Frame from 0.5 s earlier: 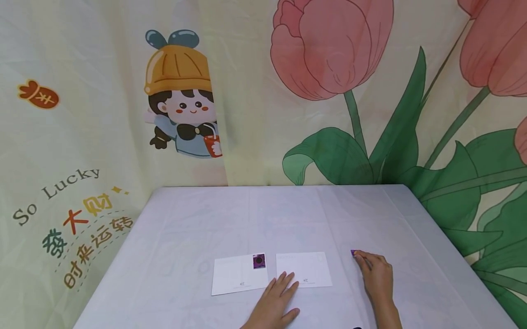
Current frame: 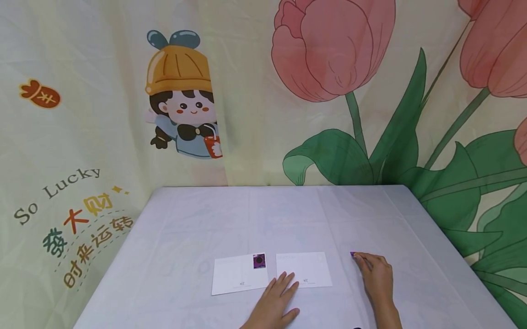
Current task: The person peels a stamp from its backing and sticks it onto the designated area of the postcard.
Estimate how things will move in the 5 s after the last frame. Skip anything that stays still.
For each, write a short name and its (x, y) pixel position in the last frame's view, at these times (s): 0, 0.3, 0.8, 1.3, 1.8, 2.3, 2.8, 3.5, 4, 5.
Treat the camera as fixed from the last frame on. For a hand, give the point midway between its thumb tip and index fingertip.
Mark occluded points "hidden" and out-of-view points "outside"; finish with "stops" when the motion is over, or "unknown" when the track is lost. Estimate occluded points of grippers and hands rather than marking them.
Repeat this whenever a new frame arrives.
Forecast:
purple stamp with orange circle: (353, 254) (352, 257) (347, 263) (330, 266) (316, 276) (305, 283) (301, 280) (301, 281) (302, 279) (298, 284)
right hand: (341, 252) (340, 252) (334, 252) (315, 254) (298, 263) (289, 270) (291, 270) (292, 270) (291, 267) (282, 275)

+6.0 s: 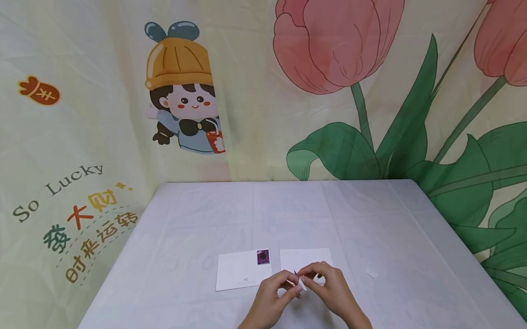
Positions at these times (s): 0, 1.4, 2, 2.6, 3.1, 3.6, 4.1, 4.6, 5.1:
small white stamp backing paper: hidden hidden (301, 276) (304, 269) (318, 260) (357, 265) (387, 269) (393, 273) (391, 273)
right hand: (285, 273) (286, 277) (289, 272) (297, 265) (311, 257) (355, 252) (382, 270) (390, 278) (389, 279)

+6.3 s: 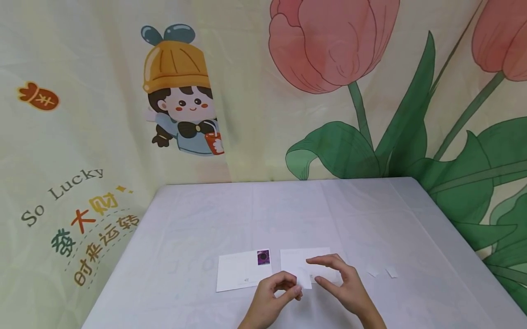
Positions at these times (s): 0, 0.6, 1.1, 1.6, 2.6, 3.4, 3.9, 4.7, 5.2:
purple stamp with orange circle: (304, 280) (305, 281) (303, 280) (302, 284) (312, 268) (326, 252) stops
left hand: (287, 283) (287, 284) (286, 281) (280, 273) (291, 258) (305, 243) stops
right hand: (298, 264) (296, 271) (296, 275) (293, 283) (303, 268) (317, 254) stops

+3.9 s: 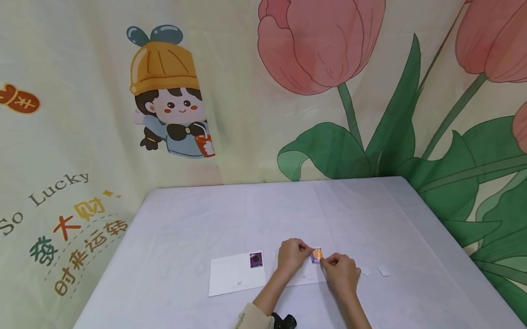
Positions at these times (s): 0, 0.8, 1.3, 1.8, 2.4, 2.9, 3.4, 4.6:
left hand: (297, 247) (297, 247) (296, 248) (295, 248) (293, 244) (283, 244) (280, 270) unknown
right hand: (308, 259) (309, 258) (309, 258) (312, 257) (310, 258) (311, 253) (296, 255) (295, 250)

